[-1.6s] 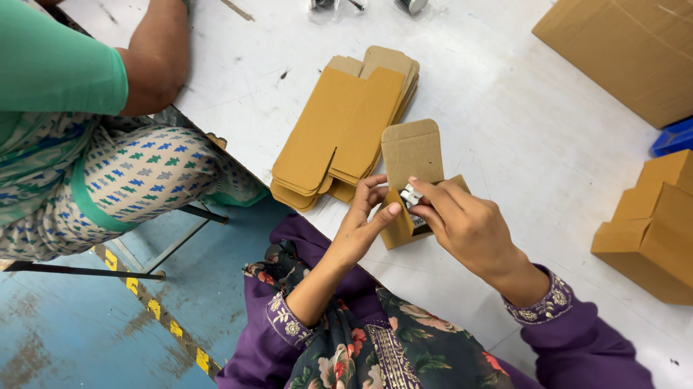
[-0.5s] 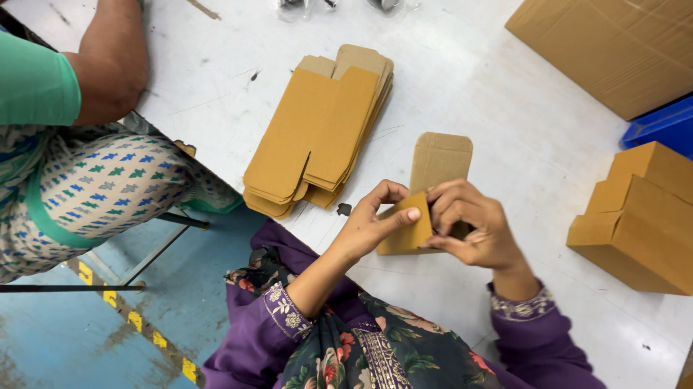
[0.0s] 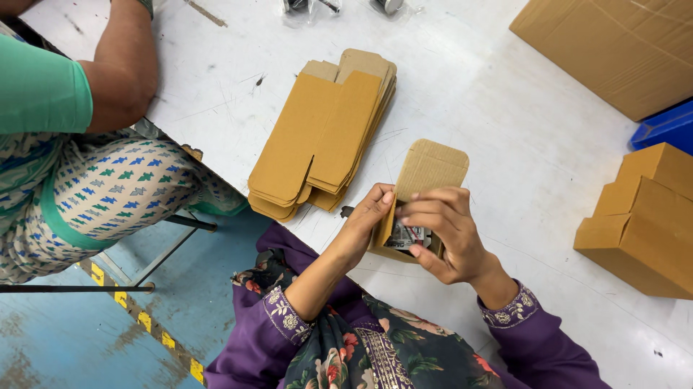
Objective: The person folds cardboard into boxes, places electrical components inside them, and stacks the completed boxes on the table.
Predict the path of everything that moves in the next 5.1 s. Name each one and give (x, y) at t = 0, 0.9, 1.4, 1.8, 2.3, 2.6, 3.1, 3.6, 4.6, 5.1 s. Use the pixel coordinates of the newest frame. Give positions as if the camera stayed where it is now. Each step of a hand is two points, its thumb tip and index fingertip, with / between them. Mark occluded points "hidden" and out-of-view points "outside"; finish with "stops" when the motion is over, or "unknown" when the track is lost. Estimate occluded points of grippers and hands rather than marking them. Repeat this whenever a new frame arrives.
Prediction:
small brown cardboard box: (412, 227) (410, 227) (400, 240) (397, 236) (401, 228) (402, 227) (396, 226) (381, 233) (387, 226) (445, 204)
left hand: (387, 194)/(403, 197) (401, 217)/(396, 200) (378, 268)/(382, 236) (400, 276)/(384, 229) (403, 258)/(397, 237) (397, 257)/(398, 243) (387, 254)/(389, 244) (374, 265)/(376, 253) (382, 271)/(387, 248) (340, 229)/(341, 206)
right hand: (409, 244)/(406, 221) (423, 212)/(433, 173) (453, 263)/(412, 229) (401, 270)/(407, 220) (414, 254)/(409, 226) (413, 261)/(407, 219) (399, 263)/(411, 200) (387, 269)/(395, 215) (374, 258)/(379, 241) (428, 243)/(457, 191)

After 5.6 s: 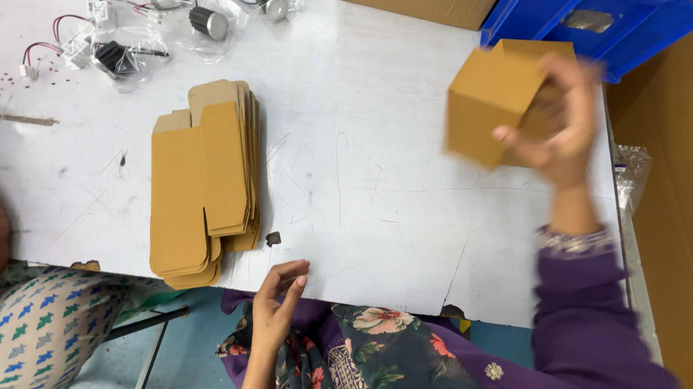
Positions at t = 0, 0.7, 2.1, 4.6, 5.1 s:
small brown cardboard box: (496, 106) (543, 43) (482, 57) hidden hidden
small brown cardboard box: (200, 178) (200, 178) (200, 178) (324, 194) (318, 190)
left hand: (303, 279)/(302, 265) (287, 273)/(289, 263) (189, 263)/(182, 254) unknown
right hand: (499, 126)/(544, 64) (549, 51)/(539, 5) (344, 197)/(335, 166) (334, 180)/(304, 177) (332, 171)/(310, 172)

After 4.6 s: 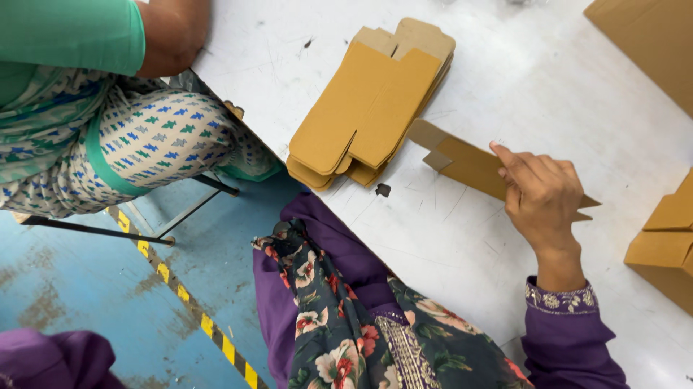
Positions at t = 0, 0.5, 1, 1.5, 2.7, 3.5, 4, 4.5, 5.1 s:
small brown cardboard box: (487, 173) (483, 166) (484, 169) (494, 215) (444, 208) (448, 183) (423, 133) (448, 160) (431, 187)
right hand: (513, 166)/(493, 146) (517, 157)/(501, 145) (513, 160)/(500, 146) (518, 195)/(513, 167) (458, 193)/(460, 159) (429, 205)/(445, 174) (387, 210)/(476, 154) (434, 207)/(500, 145) (433, 234)/(470, 171)

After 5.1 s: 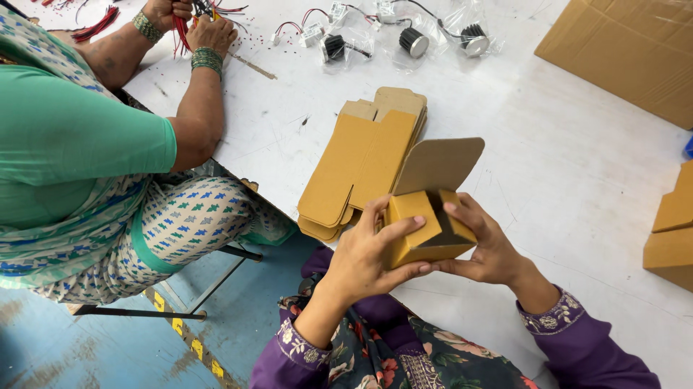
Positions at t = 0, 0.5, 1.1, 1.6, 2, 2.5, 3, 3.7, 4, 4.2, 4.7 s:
small brown cardboard box: (430, 225) (423, 234) (405, 245) (419, 250) (418, 251) (413, 246) (415, 247) (420, 258) (424, 277) (429, 294) (423, 304)
left hand: (428, 272)/(419, 219) (407, 245)/(391, 228) (379, 238)/(390, 225) (419, 290)/(403, 255) (413, 291)/(396, 251) (414, 288)/(401, 244) (414, 272)/(399, 237) (435, 267)/(409, 218) (437, 276)/(401, 215) (436, 284)/(403, 225) (396, 258)/(401, 253)
right hand: (433, 268)/(446, 206) (433, 273)/(434, 238) (422, 273)/(417, 240) (428, 275)/(416, 235) (425, 275)/(432, 230) (426, 269)/(422, 238) (444, 257)/(424, 237) (445, 237)/(436, 231) (451, 244)/(439, 238) (444, 249)/(431, 243) (427, 262)/(419, 253)

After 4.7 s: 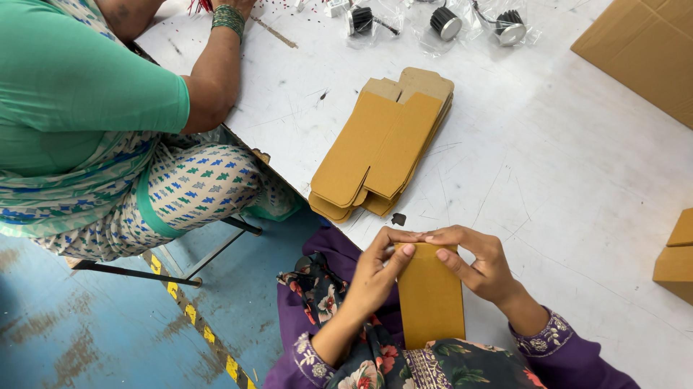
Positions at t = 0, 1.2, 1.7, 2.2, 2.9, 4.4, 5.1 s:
small brown cardboard box: (431, 294) (430, 299) (433, 301) (352, 235) (445, 242) (425, 225) (433, 224)
bagged LED light with wired white driver: (510, 27) (510, 27) (510, 27) (510, 27) (510, 27) (498, 22) (520, 184)
left hand: (409, 245)/(413, 241) (440, 289)/(407, 252) (438, 287)/(412, 263) (320, 222)/(295, 217) (439, 280)/(402, 220) (424, 245)/(389, 206) (429, 258)/(397, 214)
right hand: (439, 252)/(432, 243) (434, 268)/(435, 258) (439, 270)/(440, 265) (493, 247)/(467, 201) (414, 267)/(434, 233) (477, 55)/(490, 29) (522, 236)/(518, 189)

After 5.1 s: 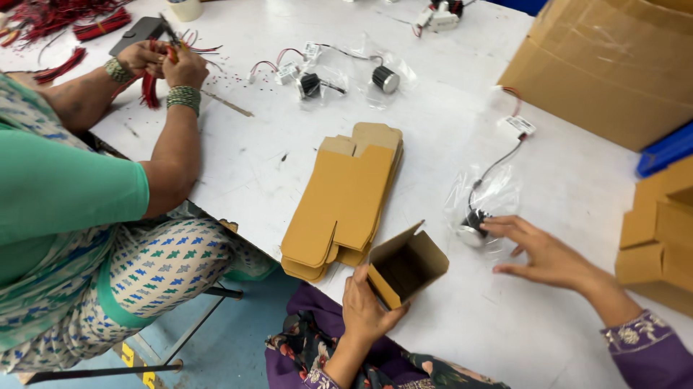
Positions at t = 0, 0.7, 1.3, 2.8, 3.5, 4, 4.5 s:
bagged LED light with wired white driver: (475, 225) (460, 225) (468, 225) (413, 290) (455, 269) (455, 268) (445, 272)
left hand: (406, 303)/(370, 263) (402, 304)/(367, 270) (405, 303)/(369, 268) (401, 311)/(368, 262) (405, 301)/(375, 258) (198, 370)/(119, 362) outside
right hand: (488, 270)/(476, 225) (478, 246)/(481, 224) (470, 246)/(470, 215) (476, 344)/(449, 294) (529, 244)/(506, 241) (509, 257)/(503, 232) (498, 269)/(492, 243)

